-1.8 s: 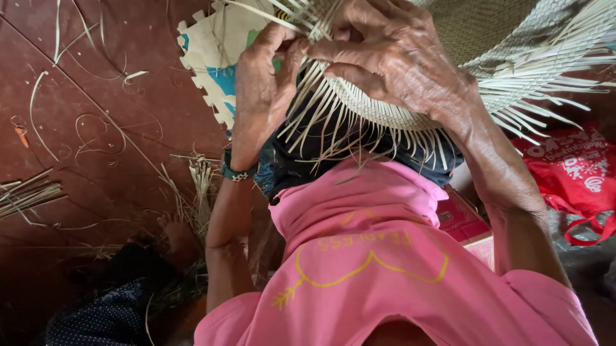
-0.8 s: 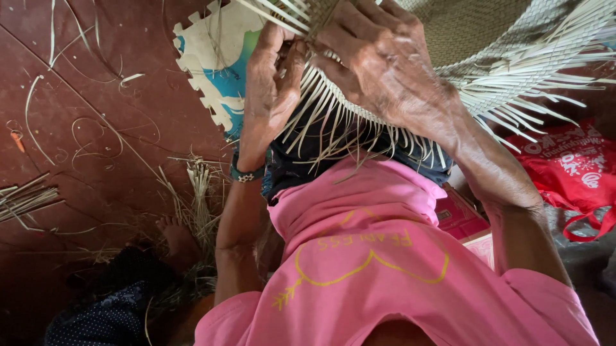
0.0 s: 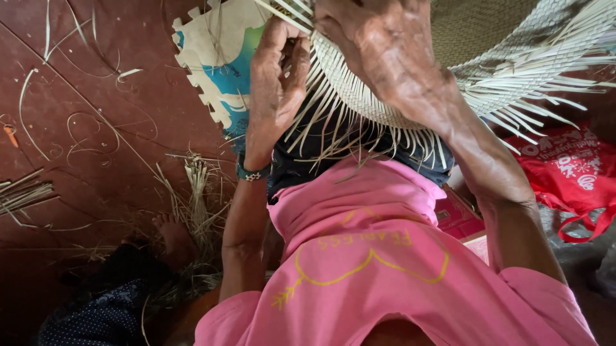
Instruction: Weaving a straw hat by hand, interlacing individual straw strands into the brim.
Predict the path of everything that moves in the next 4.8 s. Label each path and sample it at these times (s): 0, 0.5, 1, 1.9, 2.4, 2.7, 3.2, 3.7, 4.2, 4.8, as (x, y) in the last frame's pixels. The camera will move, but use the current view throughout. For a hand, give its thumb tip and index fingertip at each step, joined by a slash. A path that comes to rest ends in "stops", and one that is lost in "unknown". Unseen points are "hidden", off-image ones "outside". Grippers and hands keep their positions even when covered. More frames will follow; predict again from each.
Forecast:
partly woven straw hat: (460, 43) (469, 41) (481, 34) (470, 35) (476, 29) (472, 27) (457, 14) outside outside outside
left hand: (307, 46)/(307, 40) (307, 43)/(309, 39) (314, 41)/(314, 36) (312, 33)/(311, 30) (311, 32)/(312, 27) (317, 29)/(314, 18) (303, 32)/(303, 19) (287, 9)/(282, 51) (310, 38)/(304, 103) (300, 49)/(298, 92)

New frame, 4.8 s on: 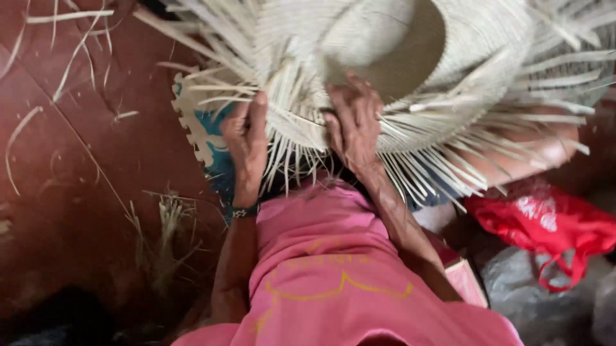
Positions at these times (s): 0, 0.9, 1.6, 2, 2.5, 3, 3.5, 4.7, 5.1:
partly woven straw hat: (385, 53) (399, 54) (400, 56) (407, 49) (414, 56) (415, 46) (408, 50) (399, 51) (405, 46)
left hand: (262, 100)/(262, 133) (297, 89)/(287, 83) (295, 87)/(280, 67) (304, 78)/(285, 68) (314, 82)/(311, 78) (320, 89)/(296, 80) (295, 96)/(293, 94) (306, 110)/(298, 101) (303, 102)/(300, 98)
right hand: (326, 118)/(325, 90) (351, 96)/(356, 66) (329, 110)/(319, 109) (311, 80)/(295, 65) (308, 130)/(292, 130) (325, 120)/(328, 96) (315, 112)/(322, 103) (315, 102)/(318, 90) (316, 93)/(315, 86)

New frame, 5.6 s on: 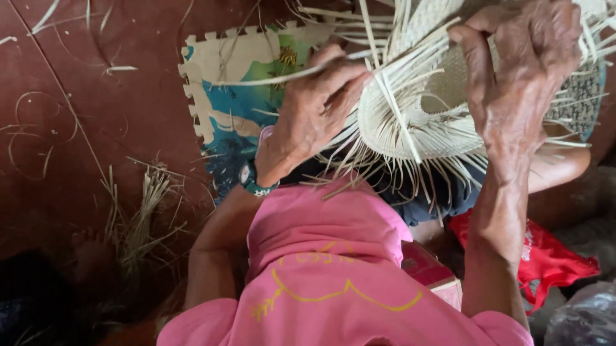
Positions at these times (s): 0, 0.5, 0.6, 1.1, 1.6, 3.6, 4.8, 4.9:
partly woven straw hat: (457, 77) (472, 47) (457, 49) (465, 48) (472, 65) (472, 65) (462, 73) (464, 75)
left hand: (367, 83)/(365, 76) (341, 78)/(340, 74) (340, 77)/(339, 69) (343, 80)/(345, 78) (350, 94)/(352, 87) (339, 100)/(349, 86) (330, 89)/(336, 82) (334, 91)/(339, 87)
right hand: (445, 25)/(465, 34) (373, 82)/(370, 57) (357, 82)/(342, 64) (357, 70)/(351, 71) (350, 83)/(357, 77) (357, 100)/(352, 77) (359, 91)/(359, 88) (361, 81)/(362, 81)

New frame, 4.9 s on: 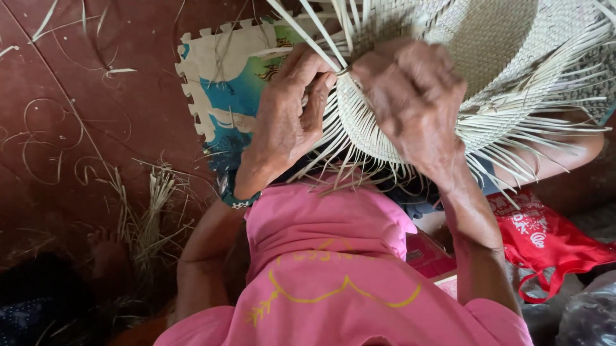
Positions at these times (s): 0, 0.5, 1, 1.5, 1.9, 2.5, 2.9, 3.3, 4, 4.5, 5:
partly woven straw hat: (474, 56) (472, 66) (473, 63) (473, 63) (477, 65) (474, 64) (484, 61) (476, 61) (467, 64) (467, 66) (462, 66)
left hand: (328, 79)/(333, 75) (340, 75)/(332, 80) (330, 78)/(331, 67) (336, 77)/(336, 73) (339, 77)/(339, 72) (339, 75)/(340, 64) (344, 80)/(344, 68) (340, 78)/(340, 69) (336, 79)/(331, 80) (332, 82)/(323, 80) (335, 75)/(328, 71)
right hand: (358, 66)/(359, 67) (386, 45)/(392, 26) (335, 69)/(327, 50) (348, 72)/(335, 73) (349, 74)/(344, 72) (348, 76)/(337, 70) (348, 62)/(351, 38) (352, 78)/(354, 63) (356, 101)/(347, 98) (342, 87)/(336, 60) (336, 108)/(329, 110)

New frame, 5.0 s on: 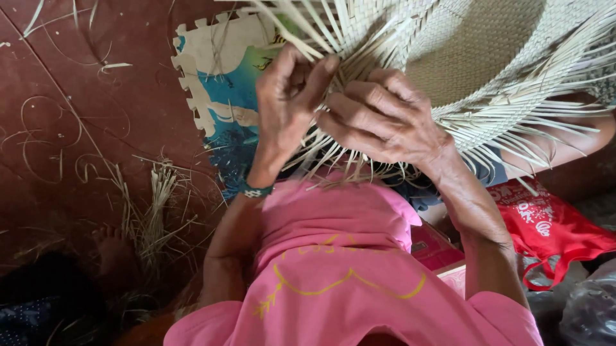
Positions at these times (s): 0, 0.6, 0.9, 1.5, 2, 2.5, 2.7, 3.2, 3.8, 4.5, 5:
partly woven straw hat: (462, 53) (460, 56) (461, 57) (478, 55) (474, 58) (475, 56) (476, 57) (483, 58) (482, 61) (456, 65) (451, 75)
left hand: (329, 67)/(322, 63) (311, 80)/(312, 74) (309, 84)/(310, 73) (330, 73)/(325, 70) (325, 72)/(324, 69) (327, 74)/(324, 65) (335, 84)/(330, 70) (334, 71)/(338, 54) (340, 79)/(343, 66) (351, 82)/(347, 89) (336, 87)/(332, 80)
right hand: (332, 101)/(324, 103) (326, 113)/(336, 95) (334, 88)/(342, 84) (365, 48)/(369, 45) (347, 67)/(326, 45) (349, 76)/(334, 67) (341, 56)/(333, 49) (347, 70)/(337, 58) (334, 52)/(338, 35) (343, 98)/(348, 103) (332, 117)/(324, 109)

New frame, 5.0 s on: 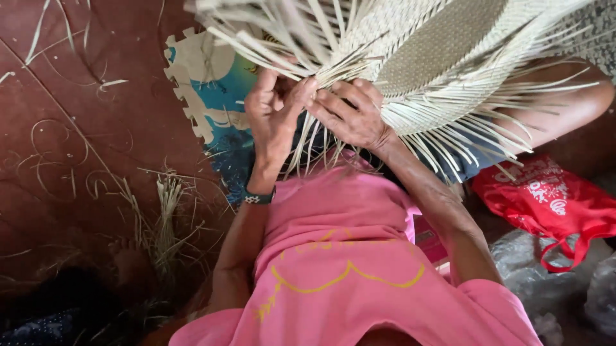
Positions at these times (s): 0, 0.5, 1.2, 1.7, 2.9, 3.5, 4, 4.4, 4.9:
partly woven straw hat: (433, 56) (466, 68) (435, 53) (440, 50) (436, 50) stops
left hand: (313, 82)/(309, 75) (338, 104)/(342, 98) (301, 65)/(295, 62) (311, 76)/(301, 70) (296, 64)/(294, 61) (304, 67)/(297, 66) (308, 59)/(293, 57) (304, 61)/(298, 57) (302, 62)/(304, 57)
right hand: (320, 111)/(310, 104) (346, 111)/(329, 98) (336, 107)/(327, 100) (319, 57)/(314, 59) (300, 86)/(313, 76) (328, 44)/(325, 43) (307, 62)/(304, 58) (310, 56)/(305, 49) (311, 53)/(311, 57)

